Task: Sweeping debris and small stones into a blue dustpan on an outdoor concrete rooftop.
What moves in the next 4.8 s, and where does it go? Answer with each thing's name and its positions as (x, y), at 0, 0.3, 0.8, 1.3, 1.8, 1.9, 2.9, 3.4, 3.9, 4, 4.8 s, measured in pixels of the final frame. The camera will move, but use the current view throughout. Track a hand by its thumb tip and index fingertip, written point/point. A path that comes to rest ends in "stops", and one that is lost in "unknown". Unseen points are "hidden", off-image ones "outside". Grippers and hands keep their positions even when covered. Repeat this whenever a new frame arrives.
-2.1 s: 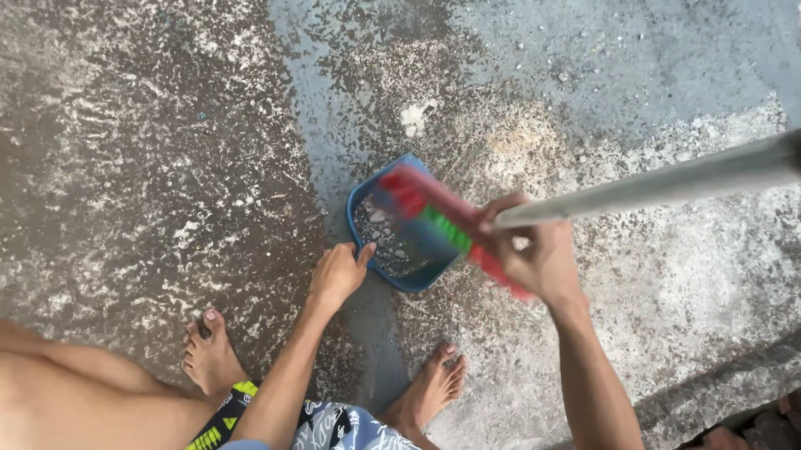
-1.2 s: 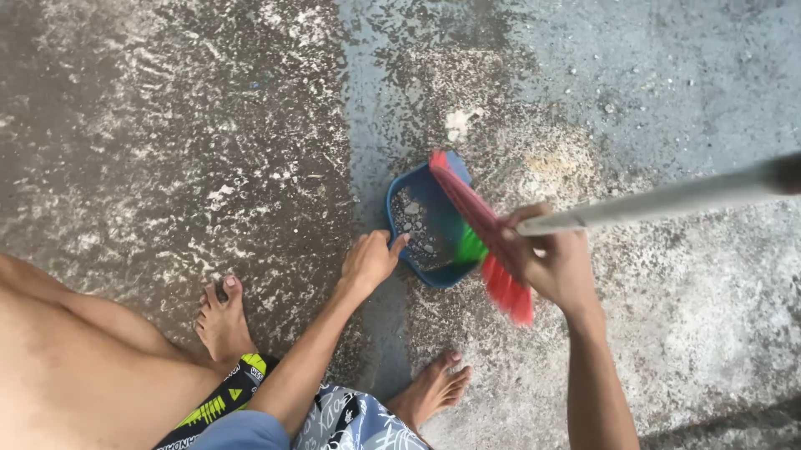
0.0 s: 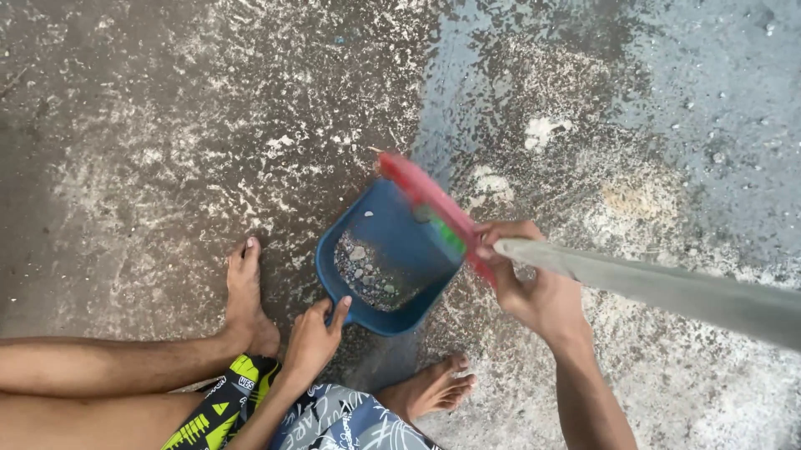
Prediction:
blue plastic dustpan: (388, 260) (373, 268) (337, 231) (339, 230) (333, 249) (331, 250) (335, 228) (524, 223) (623, 262) (623, 286) (652, 293)
broom with red and green bristles and gray handle: (448, 219) (418, 251) (379, 143) (395, 160) (423, 174) (401, 177) (418, 232) outside outside outside outside
left hand: (346, 299)/(337, 312) (345, 302)/(333, 319) (299, 275)/(293, 301) (300, 274)/(296, 298) (290, 291)/(289, 314) (291, 290)/(287, 316) (302, 272)/(292, 288) (480, 261)/(454, 262) (568, 307)/(550, 299) (574, 320)/(558, 310) (617, 308)/(585, 306)
right hand: (485, 256)/(482, 246) (470, 271)/(458, 258) (395, 159)/(397, 153) (418, 175)/(413, 163) (450, 190)/(448, 180) (420, 204)/(415, 195) (445, 274)/(437, 258) outside outside outside outside

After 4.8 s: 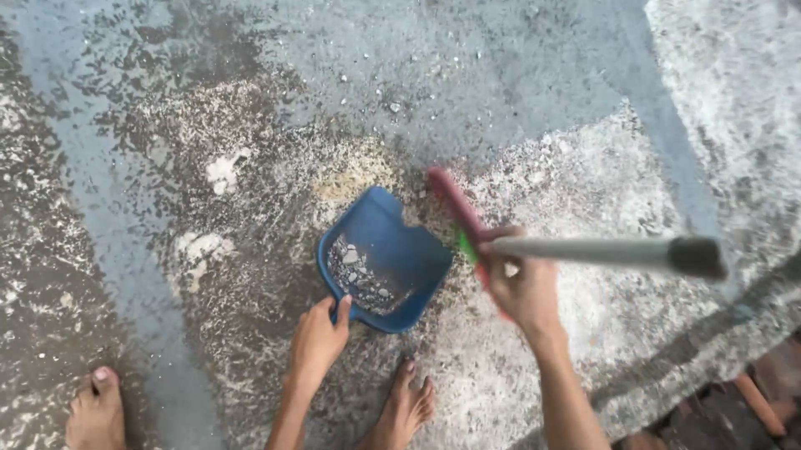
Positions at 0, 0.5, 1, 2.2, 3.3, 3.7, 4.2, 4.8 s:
blue plastic dustpan: (382, 261) (394, 256) (392, 264) (365, 298) (553, 196) (557, 192) (532, 200) (506, 193)
broom with red and green bristles and gray handle: (472, 233) (460, 242) (462, 273) (417, 285) (600, 198) (593, 193) (567, 213) (564, 218)
left hand: (349, 299)/(337, 309) (351, 290)/(341, 300) (350, 291)/(341, 305) (329, 324)/(317, 336) (496, 212)/(480, 227) (494, 210)/(478, 227) (493, 211)/(475, 228) (500, 208)/(475, 219)
right hand: (489, 251)/(487, 240) (486, 259)/(480, 251) (477, 271)/(474, 263) (448, 300)/(440, 294) (623, 202)/(622, 192) (617, 204)/(615, 190) (597, 206)/(597, 199) (616, 219)/(633, 212)

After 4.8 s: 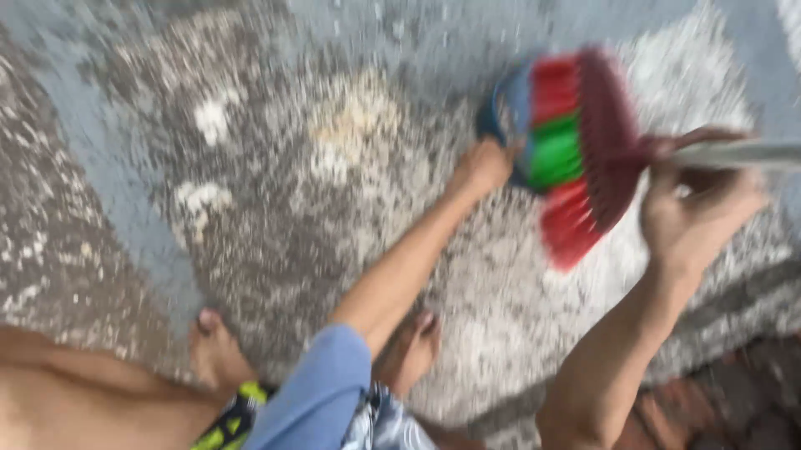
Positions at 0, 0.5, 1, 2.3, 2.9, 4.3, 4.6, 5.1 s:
blue plastic dustpan: (516, 122) (508, 131) (508, 131) (508, 131) (508, 131) (508, 131) (521, 135) (407, 188)
broom with red and green bristles and gray handle: (591, 153) (635, 188) hidden (619, 170) (620, 174) (623, 207) (623, 210) (645, 192)
left hand: (522, 145)/(494, 159) (374, 354)/(382, 341) (367, 368)/(372, 363) (321, 333)/(308, 330) (316, 303)/(303, 298) (379, 80)/(376, 78) (507, 139)/(476, 178) (422, 215)/(418, 237)
right hand: (659, 153)/(684, 143) (716, 231)/(700, 217) unknown

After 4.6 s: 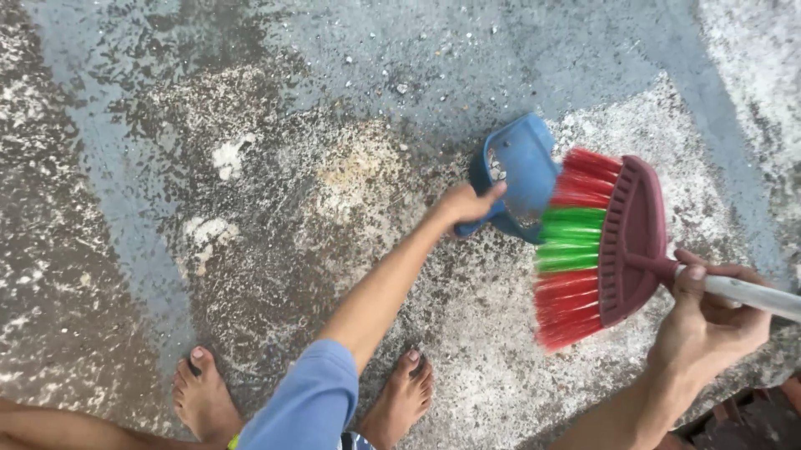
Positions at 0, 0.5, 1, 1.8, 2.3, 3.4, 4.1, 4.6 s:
blue plastic dustpan: (519, 175) (436, 209) (147, 228) (302, 175) (342, 210) (318, 213) (300, 212) (309, 200)
broom with red and green bristles and gray handle: (608, 246) (626, 228) (496, 184) (576, 69) (562, 86) (413, 146) (386, 185) (442, 100)
left hand: (499, 183)/(471, 219) (424, 250)/(418, 272) (357, 264)/(356, 283) (330, 262)/(324, 281) (320, 278)/(318, 302) (333, 276)/(334, 309) (330, 271)/(328, 302) (329, 270)/(332, 300)
right hand: (701, 268)/(715, 268) (704, 268)/(729, 267) (531, 126)/(566, 111) (624, 70)/(640, 61) (594, 92)/(622, 83) (439, 174)/(440, 163) (418, 187)/(418, 181) (465, 100)/(467, 92)

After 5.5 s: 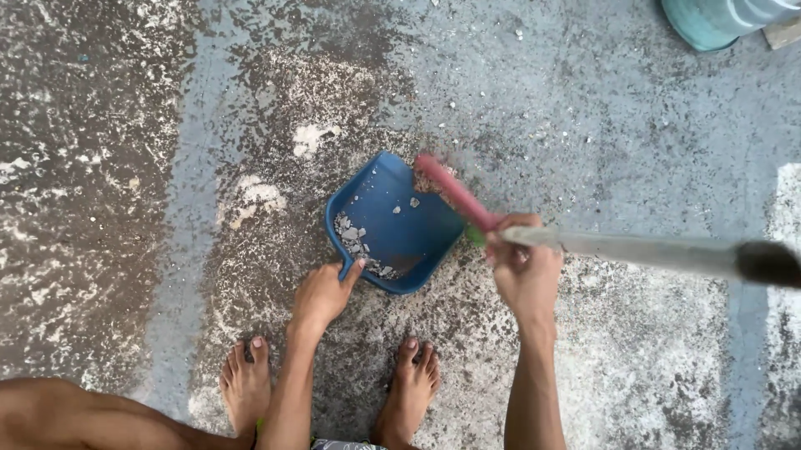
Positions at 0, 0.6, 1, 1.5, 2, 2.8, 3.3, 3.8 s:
blue plastic dustpan: (392, 225) (385, 226) (393, 210) (376, 195) (384, 191) (382, 183) (383, 185) (356, 220)
broom with red and green bristles and gray handle: (476, 215) (452, 225) (458, 185) (436, 196) (418, 137) (455, 142) (466, 162) (499, 164)
left hand: (360, 267)/(347, 297) (360, 261)/(347, 291) (359, 247)/(345, 278) (351, 219)/(336, 247) (356, 221)/(342, 255) (351, 218)/(335, 250) (351, 219)/(336, 249) (321, 262)/(313, 299)
right hand: (498, 232)/(501, 231) (477, 243)/(480, 238) (478, 206)/(480, 197) (465, 212)/(470, 208) (444, 140)/(440, 129) (472, 173)/(484, 166) (481, 195)/(482, 188) (507, 190)/(516, 184)

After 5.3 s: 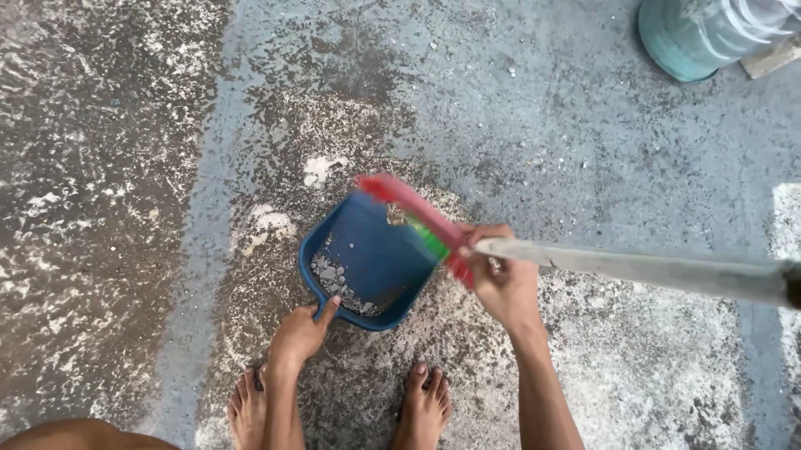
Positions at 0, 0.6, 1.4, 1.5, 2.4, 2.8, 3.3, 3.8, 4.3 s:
blue plastic dustpan: (368, 260) (368, 262) (362, 266) (365, 261) (305, 273) (310, 272) (331, 276) (342, 297) (337, 295)
broom with red and green bristles and gray handle: (436, 228) (433, 224) (395, 258) (417, 233) (373, 196) (381, 206) (446, 216) (406, 283) (387, 296)
left hand: (336, 304)/(326, 336) (336, 306)/(327, 332) (336, 303)/(325, 338) (335, 306)/(323, 335) (274, 315)/(263, 349) (278, 311)/(265, 335) (291, 316)/(281, 348) (302, 335)/(284, 364) (306, 330)/(289, 353)
right hand: (461, 252)/(459, 248) (452, 250)/(449, 243) (424, 282)/(419, 273) (439, 262)/(434, 255) (399, 219)/(387, 210) (397, 229)/(389, 223) (476, 236)/(479, 228) (439, 306)/(433, 300) (427, 315)/(425, 307)

